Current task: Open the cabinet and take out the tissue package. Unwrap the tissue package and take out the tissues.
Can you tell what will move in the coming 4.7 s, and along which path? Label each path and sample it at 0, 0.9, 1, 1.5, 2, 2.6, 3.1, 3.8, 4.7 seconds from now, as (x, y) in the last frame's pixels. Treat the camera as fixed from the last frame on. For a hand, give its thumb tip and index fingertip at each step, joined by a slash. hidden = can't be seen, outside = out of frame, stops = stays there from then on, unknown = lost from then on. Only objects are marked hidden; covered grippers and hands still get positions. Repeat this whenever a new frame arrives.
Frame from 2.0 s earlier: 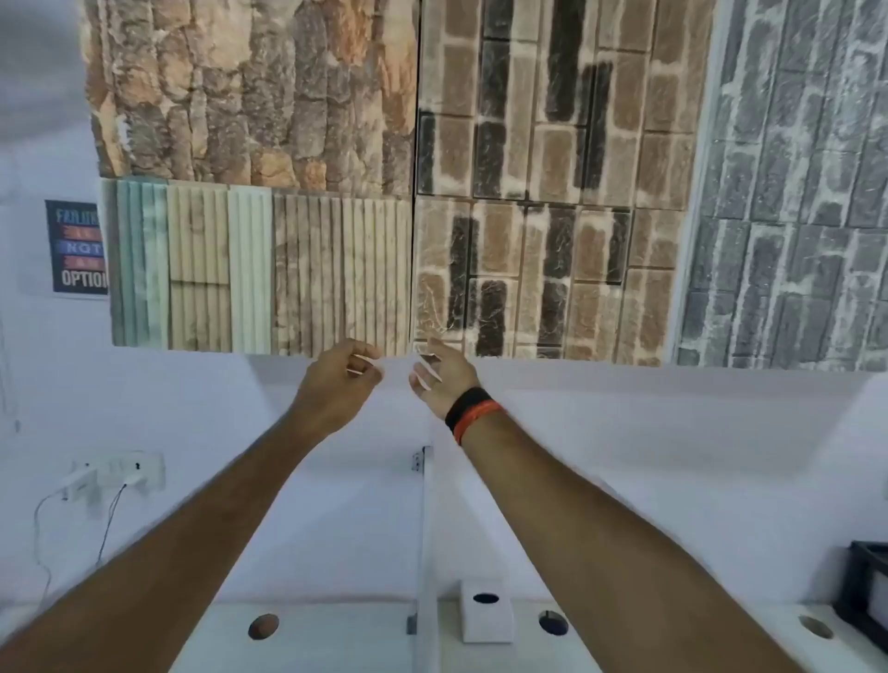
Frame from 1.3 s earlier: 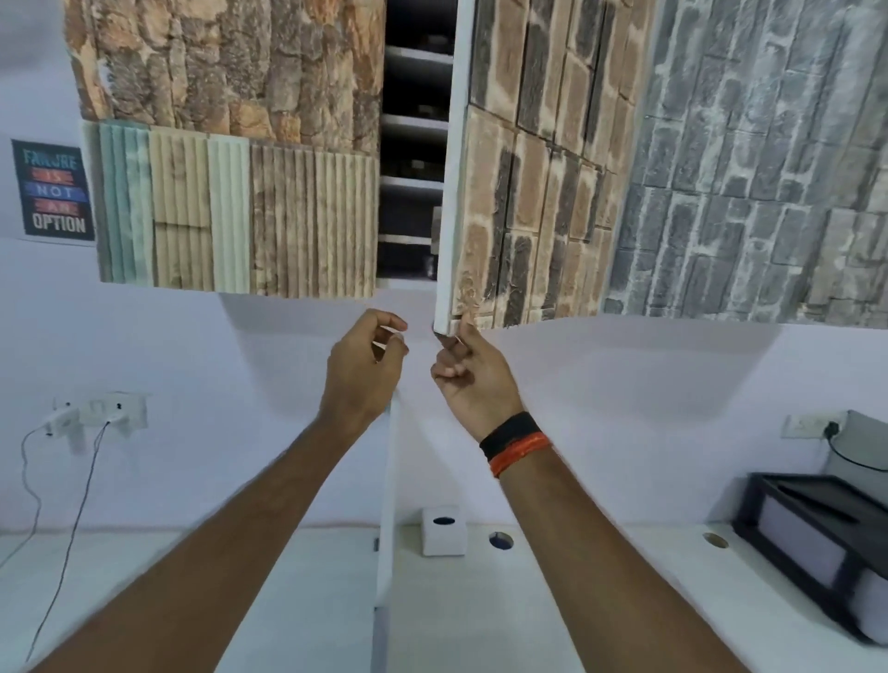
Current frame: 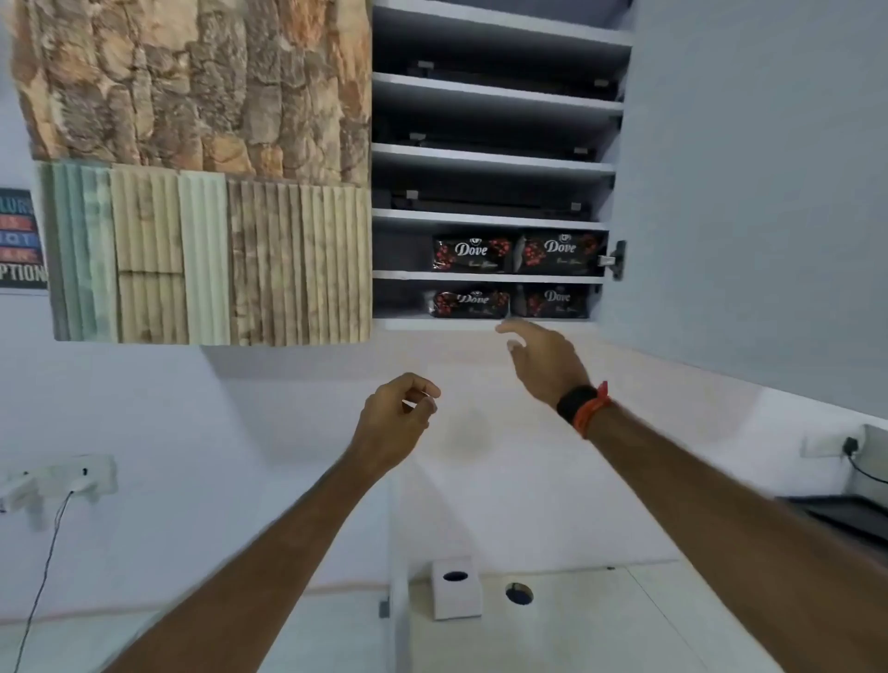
clear and black Dove tissue wrapper: (469, 301) (477, 310) (490, 317) (467, 355) (484, 475) (511, 561) (507, 608) outside outside
stack of white tissues: hidden hidden (480, 309) (462, 343) (480, 463) (519, 552) (518, 600) outside outside
left hand: (426, 400)/(438, 398) (428, 408)/(439, 404) (435, 415)/(446, 411) (454, 420)/(452, 422) (478, 487)/(464, 478) (499, 548)/(484, 540) (500, 589)/(486, 587) outside outside
right hand: (515, 344)/(500, 329) (506, 312)/(503, 314) (512, 318)/(510, 327) (464, 370)/(463, 369) (533, 467)/(532, 468) (564, 529)/(548, 517) (534, 597)/(531, 596) (604, 660)/(590, 660) outside

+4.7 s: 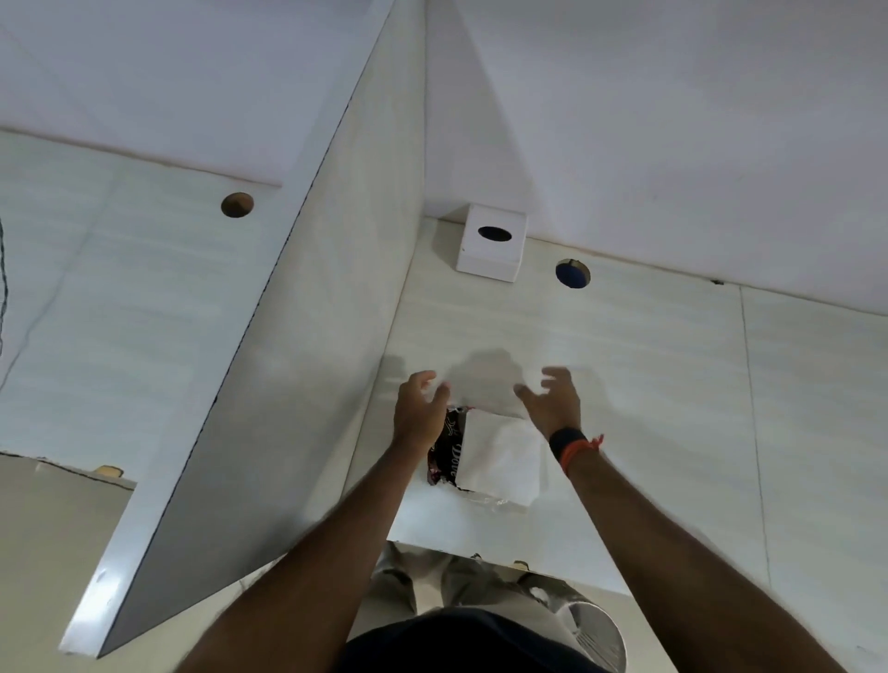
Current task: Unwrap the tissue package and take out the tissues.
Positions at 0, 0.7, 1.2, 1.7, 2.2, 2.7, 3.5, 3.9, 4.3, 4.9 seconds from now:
white tissue box with oval slot: (493, 243) (491, 237) (457, 341) (484, 374) (508, 348) (509, 344) (545, 348) (529, 347) stops
grey square tissue box base: hidden hidden (435, 349) (459, 380) (480, 353) (479, 349) (453, 358) (445, 353) stops
left hand: (446, 386)/(436, 378) (430, 390)/(430, 385) (432, 349)/(430, 345) (465, 365)/(459, 338) (479, 346)/(467, 317) (489, 344)/(479, 304) (437, 357)/(431, 348) (433, 351)/(422, 338) (440, 354)/(408, 340) (477, 457)/(459, 447)
right hand: (514, 388)/(540, 377) (451, 251)/(508, 237) (469, 347)/(477, 337) (495, 374)/(498, 368) (524, 345)/(515, 336) (523, 346)/(516, 335) (578, 345)/(539, 347) (565, 350)/(530, 357) (563, 364)/(553, 370) (522, 445)/(534, 463)

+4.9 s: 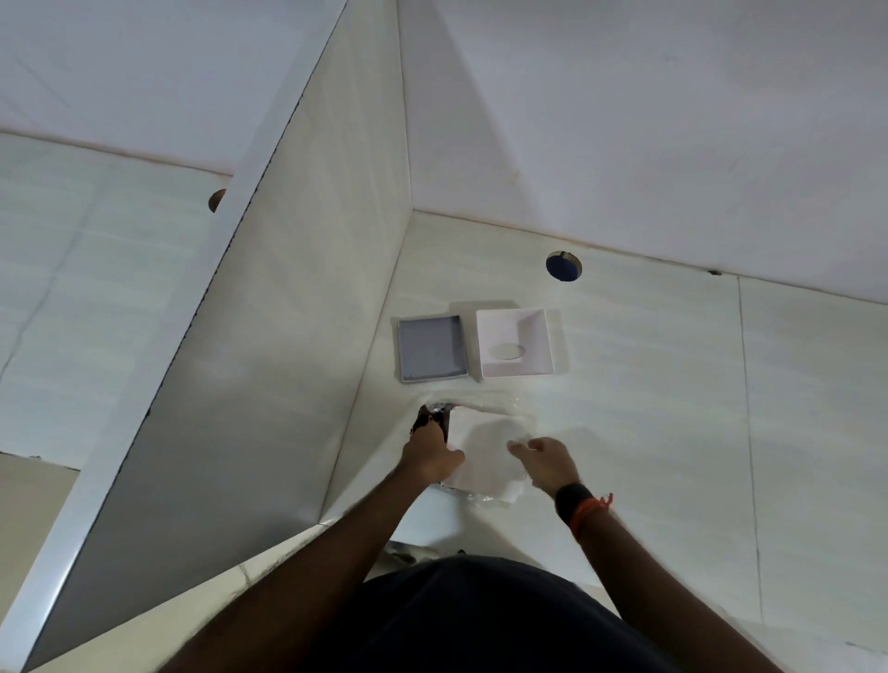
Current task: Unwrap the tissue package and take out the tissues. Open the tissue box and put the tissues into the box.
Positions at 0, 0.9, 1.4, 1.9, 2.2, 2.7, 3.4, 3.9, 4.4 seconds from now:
clear and black Dove tissue wrapper: (433, 420) (433, 420) (433, 420) (433, 420) (468, 466) (439, 447) (402, 435) (401, 423) (392, 416)
stack of white tissues: (486, 451) (486, 449) (491, 427) (500, 431) (569, 433) (580, 474) (501, 468) (487, 438) (486, 438)
left hand: (462, 455)/(445, 444) (483, 451)/(475, 434) (494, 410)/(483, 398) (498, 399)/(476, 398) (481, 417)/(471, 414) (510, 481)/(476, 436) (443, 438)/(439, 445) (444, 439)/(438, 444) (423, 434)/(422, 434)
right hand: (508, 442)/(521, 460) (495, 435)/(510, 443) (501, 407)/(502, 404) (504, 425)/(502, 411) (578, 428)/(571, 422) (589, 467)/(577, 461) (504, 458)/(493, 453) (493, 429)/(493, 428) (486, 428)/(486, 427)

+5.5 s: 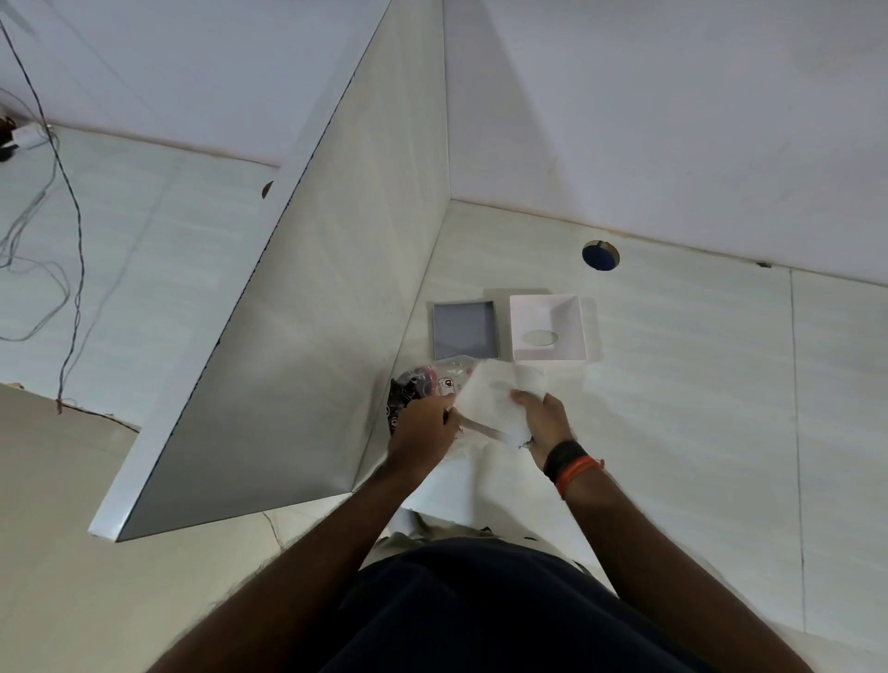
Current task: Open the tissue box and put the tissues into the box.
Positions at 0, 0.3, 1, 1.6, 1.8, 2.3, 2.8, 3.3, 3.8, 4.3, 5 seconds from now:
clear and black Dove tissue wrapper: (426, 389) (405, 389) (433, 382) (451, 378) (488, 396) (487, 401) (486, 401) (490, 405) (492, 412) (475, 430) (473, 424)
stack of white tissues: (498, 401) (476, 402) (457, 379) (480, 374) (501, 399) (499, 406) (501, 404) (501, 407) (504, 413) (593, 411) (552, 338)
left hand: (449, 408)/(447, 422) (448, 395)/(448, 397) (481, 409)/(489, 391) (508, 398)/(499, 357) (464, 375)/(432, 351) (479, 405)/(474, 389) (479, 403)/(474, 383) (478, 409)/(471, 393) (487, 416)/(480, 403) (452, 417)/(445, 414) (533, 327)/(521, 321)
right hand: (512, 394)/(507, 389) (479, 396)/(476, 390) (460, 389)/(451, 395) (493, 392)/(470, 393) (510, 394)/(489, 387) (559, 375)/(546, 386) (585, 381)/(580, 373) (548, 408)/(539, 402) (516, 412)/(507, 412) (607, 405)/(603, 399) (565, 333)/(561, 329)

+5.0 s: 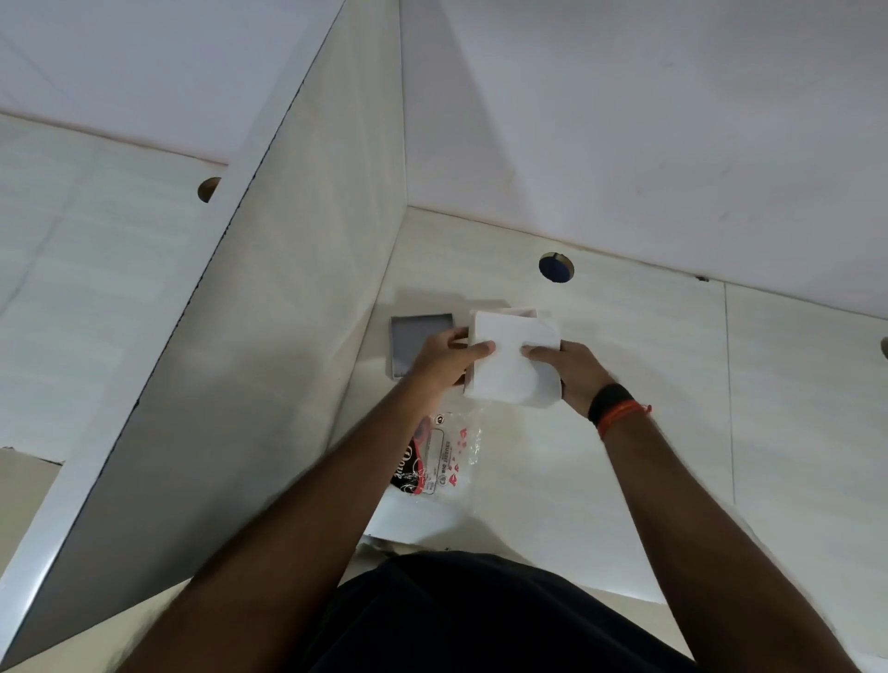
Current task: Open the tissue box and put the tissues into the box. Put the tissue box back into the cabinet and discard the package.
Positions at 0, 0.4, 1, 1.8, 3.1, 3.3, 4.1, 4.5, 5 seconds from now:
stack of white tissues: (513, 358) (516, 331) (511, 333) (508, 337) (504, 338) (504, 338) hidden hidden hidden
white tissue box with oval slot: (516, 315) (516, 315) (516, 315) (516, 315) (516, 315) (516, 315) hidden hidden (500, 331)
grey square tissue box base: (416, 340) (416, 340) (416, 340) (416, 340) (447, 295) (483, 281) (506, 335) (507, 341) (497, 364)
left hand: (495, 346)/(481, 338) (489, 330)/(480, 322) (487, 336)/(468, 321) (480, 384)/(486, 345) (430, 306)/(434, 307) (438, 268)/(438, 263) (471, 332)/(470, 342) (476, 340)/(458, 338) (471, 312)/(461, 326)
right hand: (525, 351)/(521, 345) (538, 323)/(537, 325) (533, 326)/(546, 324) (523, 360)/(512, 321) (539, 343)/(536, 340) (532, 302)/(528, 298) (543, 340)/(541, 340) (541, 342)/(543, 351) (537, 318)/(534, 337)

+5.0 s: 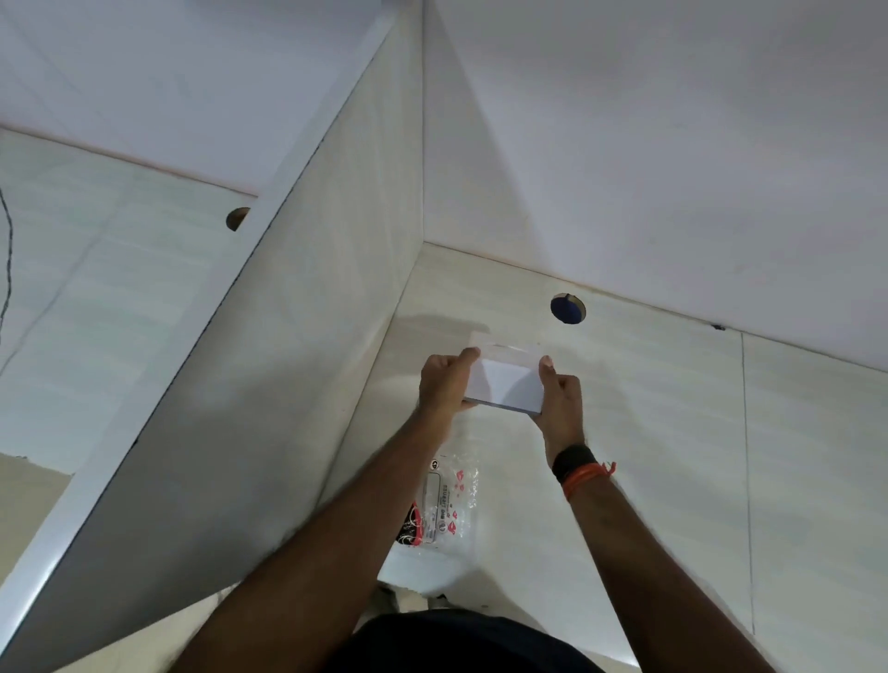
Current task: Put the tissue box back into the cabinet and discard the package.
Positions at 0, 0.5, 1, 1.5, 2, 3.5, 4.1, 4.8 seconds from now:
clear and black Dove tissue wrapper: (436, 505) (436, 505) (420, 497) (423, 497) (413, 495) (442, 626) outside outside
white tissue box with oval slot: (504, 376) (474, 396) (478, 305) (487, 272) (490, 277) (490, 277) (490, 277) hidden
grey square tissue box base: (501, 407) (470, 431) hidden hidden hidden hidden hidden hidden
left hand: (478, 352)/(467, 364) (443, 385)/(437, 374) (402, 457)/(400, 433) (395, 479)/(378, 436) (369, 484)/(369, 460) (439, 626)/(439, 604) outside outside
right hand: (545, 361)/(541, 379) (505, 398)/(506, 405) (500, 308)/(504, 315) (508, 287)/(512, 291) (464, 412)/(471, 418) outside/(469, 635) outside outside

